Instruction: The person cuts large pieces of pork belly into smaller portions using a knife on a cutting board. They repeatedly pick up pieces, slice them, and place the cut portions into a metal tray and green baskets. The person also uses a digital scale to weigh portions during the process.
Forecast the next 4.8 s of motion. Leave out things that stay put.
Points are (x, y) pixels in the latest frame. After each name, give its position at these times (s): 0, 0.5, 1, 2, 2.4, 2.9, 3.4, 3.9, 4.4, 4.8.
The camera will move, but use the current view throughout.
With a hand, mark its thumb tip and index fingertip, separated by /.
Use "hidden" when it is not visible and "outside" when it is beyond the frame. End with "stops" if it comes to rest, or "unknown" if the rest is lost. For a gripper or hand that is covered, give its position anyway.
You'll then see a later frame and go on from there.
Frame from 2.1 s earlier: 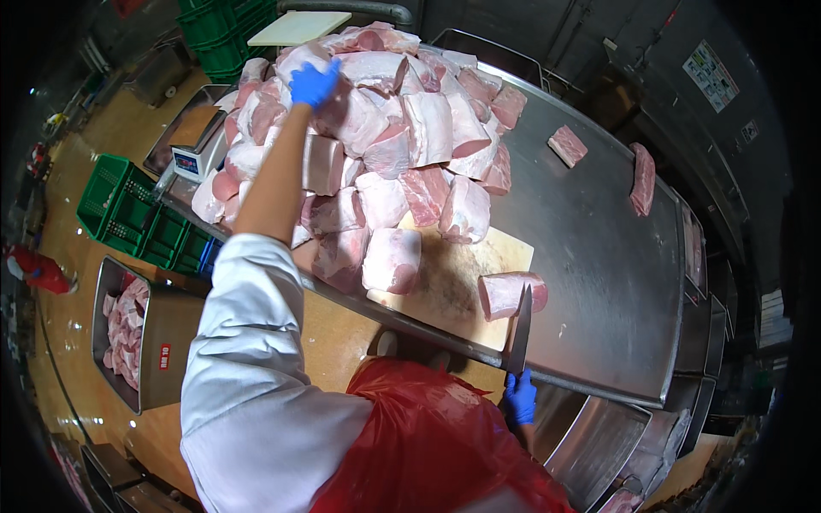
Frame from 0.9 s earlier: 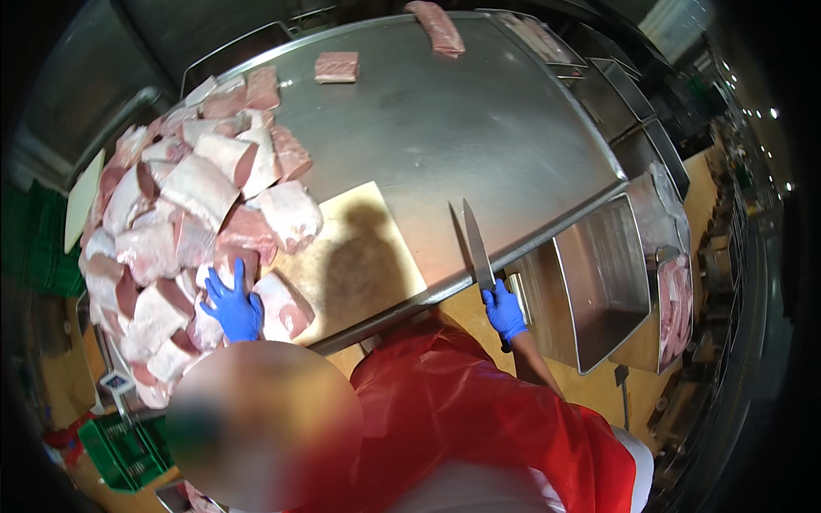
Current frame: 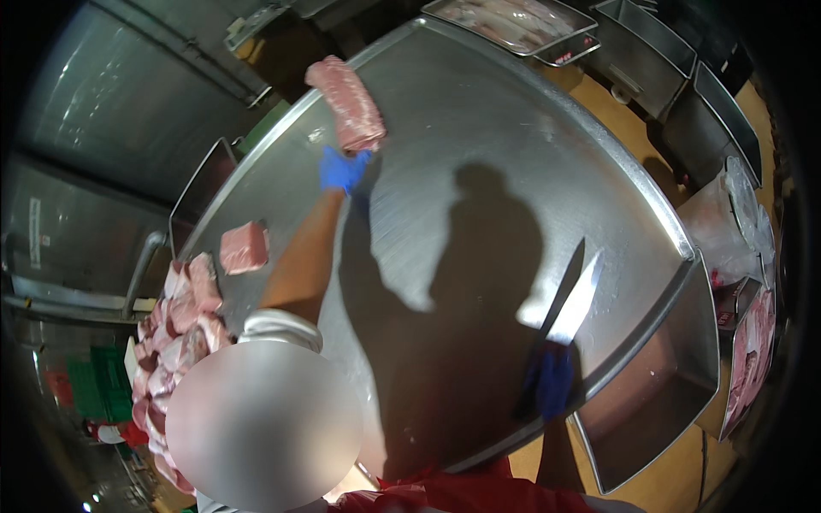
large black-handled knife: (570, 312) (585, 320) (557, 317) (306, 420) (431, 446) (365, 421) (341, 408) (429, 348) (446, 350) (511, 402)
stained cream cutting board: (323, 446) (323, 446) (323, 446) (323, 446) (323, 446) (335, 445) (342, 437) (389, 420) stops
long pork loin: (349, 105) (328, 107) (380, 263) (321, 443) (321, 443) (321, 443) (321, 443) (397, 383) (395, 370) (405, 370)
fat-capped pork chunk: (261, 420) (261, 420) (261, 420) (261, 420) (251, 430) (249, 445) (249, 445) (249, 445) (256, 395) (273, 395)
left hand: (372, 152)/(333, 150) (349, 125)/(335, 113) (382, 334)/(386, 311) (380, 491)/(380, 482) (283, 423)/(277, 414) (303, 455)/(284, 456) (286, 445)/(282, 452) (346, 439)/(320, 428) (278, 399)/(276, 391) (336, 328)/(342, 324)
right hand: (552, 350)/(549, 350) (550, 367)/(549, 362) (542, 355)/(538, 349) (331, 449)/(329, 423) (434, 459)/(431, 451) (379, 440)/(383, 435) (355, 427)/(357, 417) (436, 366)/(435, 354) (449, 371)/(449, 353) (504, 424)/(508, 406)

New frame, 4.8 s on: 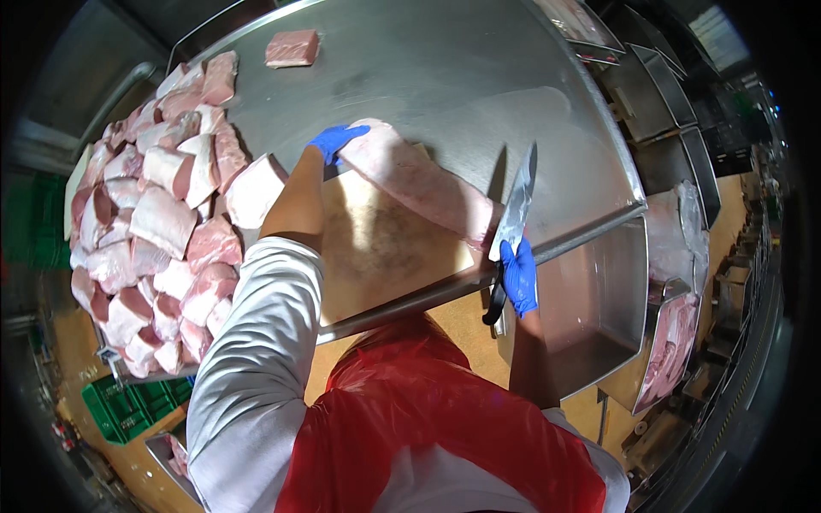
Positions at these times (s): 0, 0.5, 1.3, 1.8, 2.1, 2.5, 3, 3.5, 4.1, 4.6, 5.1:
large black-handled knife: (513, 221) (513, 180) (386, 221) (384, 230) (411, 271) (474, 270) (479, 257) (392, 265) (404, 269) (408, 271) (433, 281)
long pork loin: (417, 182) (394, 228) (404, 225) (412, 221) (430, 209) (430, 209) (423, 205) (365, 243) (381, 235) (402, 213) (402, 213)
fat-capped pork portion: hidden hidden hidden hidden (327, 242) (205, 228) stops
fat-capped pork portion: hidden hidden hidden hidden hidden hidden hidden hidden hidden (333, 257) (151, 233)
left hand: (366, 128)/(361, 138) (325, 261)/(315, 247) (376, 273)/(352, 216) (370, 267)/(356, 222) (340, 260)/(318, 216) (310, 209)/(296, 184) (404, 239)/(399, 177) (343, 293)/(314, 236) (364, 282)/(339, 231) (348, 273)/(330, 226) (171, 252)/(131, 240)
right hand: (504, 240)/(507, 229) (504, 193)/(501, 188) (400, 264)/(409, 250) (408, 270)/(411, 263) (444, 325)/(447, 315) (469, 306)/(478, 309) (475, 297)/(484, 298) (409, 297)/(416, 292) (431, 304)/(434, 298) (433, 300)/(432, 294) (457, 319)/(465, 315)

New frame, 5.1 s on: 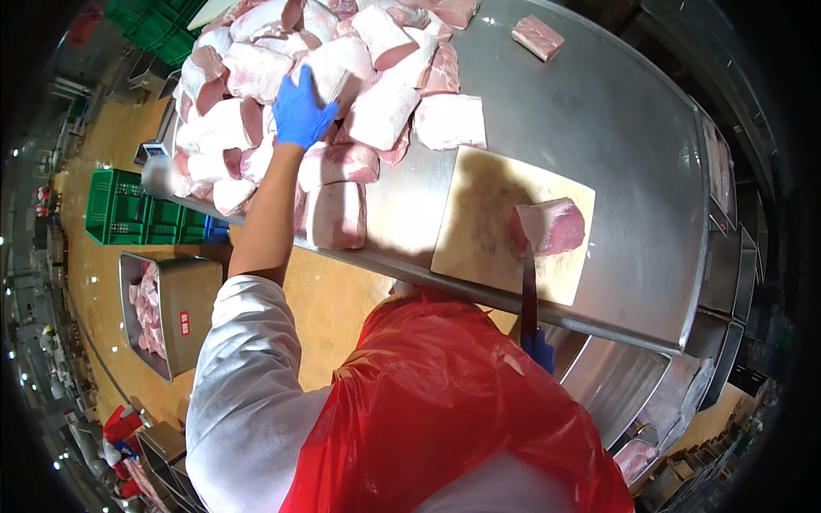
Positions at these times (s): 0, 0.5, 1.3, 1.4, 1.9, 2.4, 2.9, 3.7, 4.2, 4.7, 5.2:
large black-handled knife: (529, 295) (575, 262) (467, 107) (484, 114) (584, 254) (577, 260) (576, 275) (579, 301) (593, 334) (614, 332) (636, 290)
stained cream cutting board: (513, 224) (513, 224) (513, 224) (513, 224) (512, 227) (511, 228) (511, 228) (532, 230) (564, 287) (543, 296) (579, 229)
long pork loin: (549, 227) (547, 227) (387, 202) stops
fat-capped pork portion: (331, 74) (314, 133) stops
left hand: (334, 106)/(300, 65) (536, 192)/(534, 167) (224, 54)/(222, 50) (222, 71)/(221, 68) (463, 206)/(442, 217) (455, 206)/(432, 214) (441, 215)/(424, 229) (504, 257)/(508, 240) (554, 302)/(557, 289) (527, 285)/(532, 279) (616, 238)/(607, 242)
right hand: (528, 337)/(533, 338) (573, 265)/(565, 261) (468, 117)/(454, 113) (484, 132)/(471, 128) (579, 262)/(573, 262) (573, 266)/(567, 270) (573, 282)/(567, 285) (580, 306)/(569, 308) (589, 342)/(582, 341) (608, 337)/(605, 334) (619, 316)/(656, 289)

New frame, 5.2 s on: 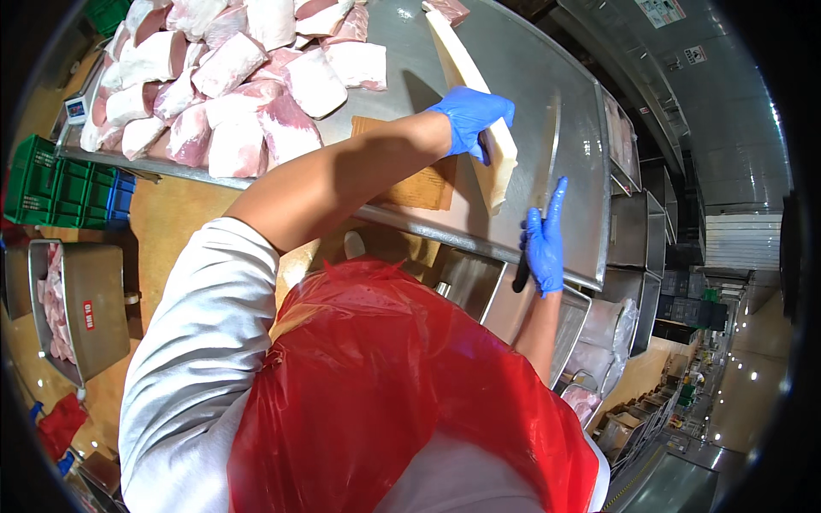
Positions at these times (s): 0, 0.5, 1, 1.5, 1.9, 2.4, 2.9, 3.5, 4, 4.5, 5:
large black-handled knife: (544, 186) (558, 152) (568, 123) (586, 112) (591, 175) (559, 134) (553, 90) (92, 56) hidden hidden hidden
stained cream cutting board: (477, 115) (506, 102) (537, 110) (544, 107) (551, 91) (467, 130) (411, 81) (39, 188) hidden hidden (96, 19)
brown cardboard sheet: (408, 173) (408, 173) (411, 167) (413, 177) (361, 118) (374, 147) (352, 131) (118, 200) (58, 137) (72, 63) (87, 73)
left hand: (514, 113)/(506, 122) (543, 132)/(534, 134) (394, 156)/(390, 126) (405, 165)/(409, 147) (354, 111)/(354, 102) (374, 153)/(361, 143) (349, 109)/(364, 106) (113, 178)/(127, 156) (57, 119)/(66, 106) (72, 62)/(80, 60) (80, 102)/(85, 97)
right hand: (532, 213)/(564, 183) (495, 172)/(517, 162) (527, 159)/(541, 159) (537, 157)/(544, 161) (575, 121)/(575, 121) (503, 101)/(500, 103) (482, 63)/(473, 63) (78, 85)/(94, 75) unknown

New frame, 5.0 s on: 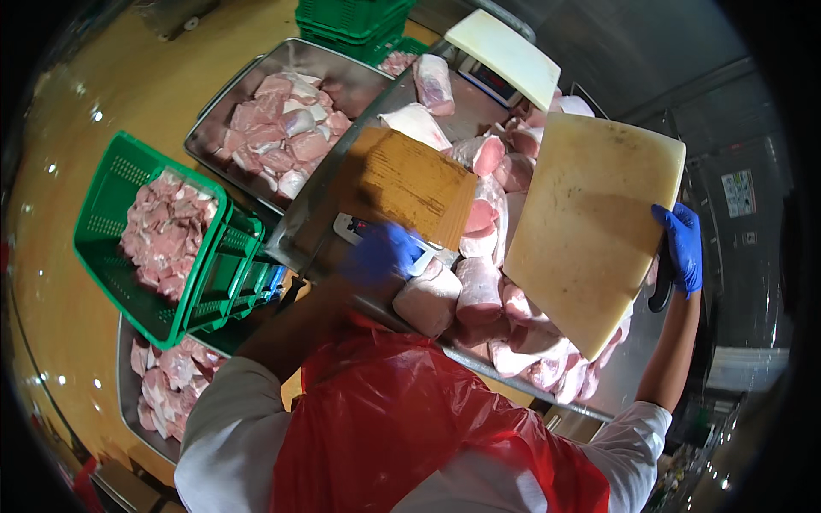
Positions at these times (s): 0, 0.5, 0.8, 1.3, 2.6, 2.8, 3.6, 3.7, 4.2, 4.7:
large black-handled knife: (665, 269) (658, 298) (656, 291) (655, 301) (551, 195) (473, 219) (515, 313) (521, 310) (491, 199) (471, 212)
stained cream cutting board: (593, 228) (597, 235) (591, 232) (590, 240) (474, 211) (458, 255) (409, 241) (414, 226) (379, 156) (377, 168)
brown cardboard sheet: (408, 183) (406, 178) (403, 178) (383, 174) (479, 204) (479, 204) (479, 204) hidden hidden hidden
left hand: (408, 248)/(403, 232) (364, 160)/(369, 157) (366, 164)/(370, 163) (338, 159)/(342, 154) (455, 188)/(487, 192) (430, 217)/(461, 218) (353, 204)/(384, 196) (304, 167)/(336, 159) (326, 104)/(330, 107) (328, 112)/(327, 117)
right hand: (656, 206)/(650, 209) (659, 227)/(653, 232) (656, 224)/(651, 230) (654, 231)/(650, 240) (512, 303)/(537, 289) (461, 338)/(490, 309) (496, 336)/(489, 331) (497, 328)/(492, 323) (473, 202)/(469, 194) (449, 216)/(445, 210)

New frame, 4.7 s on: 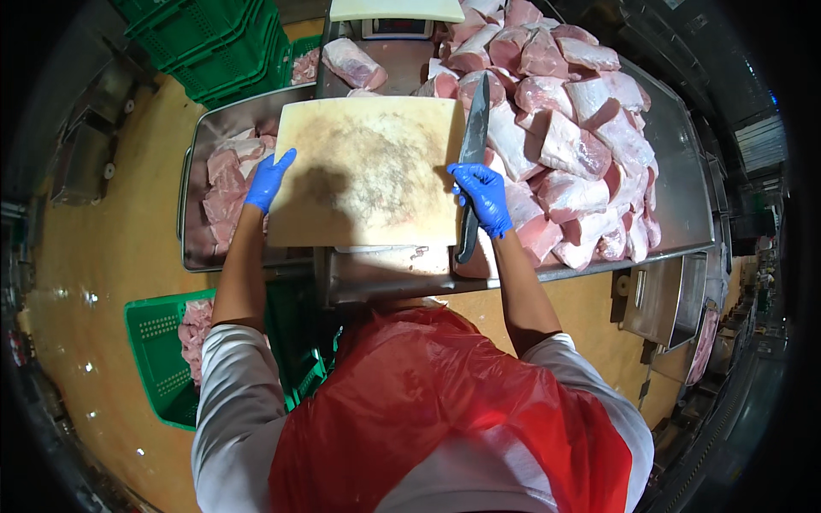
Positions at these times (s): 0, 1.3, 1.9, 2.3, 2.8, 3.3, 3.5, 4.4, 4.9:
large black-handled knife: (472, 156) (514, 163) (530, 272) (535, 269) (542, 253) (545, 269) (549, 278) (552, 278) (549, 269)
stained cream cutting board: (368, 171) (397, 169) stops
lean pink pork chunk: (439, 87) (439, 87) (439, 87) (439, 87) (468, 152) (447, 151) (437, 150) (446, 149) (471, 166)
left hand: (291, 152)/(292, 156) (256, 140)/(251, 141) (441, 94)/(428, 63) (405, 57)/(403, 35) (443, 151)/(446, 128) (457, 133)/(443, 109) (444, 129)/(435, 106) (447, 124)/(442, 109) (472, 139)/(464, 112)
right hand: (456, 171)/(449, 168) (490, 189)/(485, 186) (511, 306)/(510, 300) (516, 301)/(518, 296) (526, 288)/(527, 283) (530, 306)/(529, 301) (531, 313)/(530, 308) (537, 314)/(535, 310) (533, 304)/(530, 298)

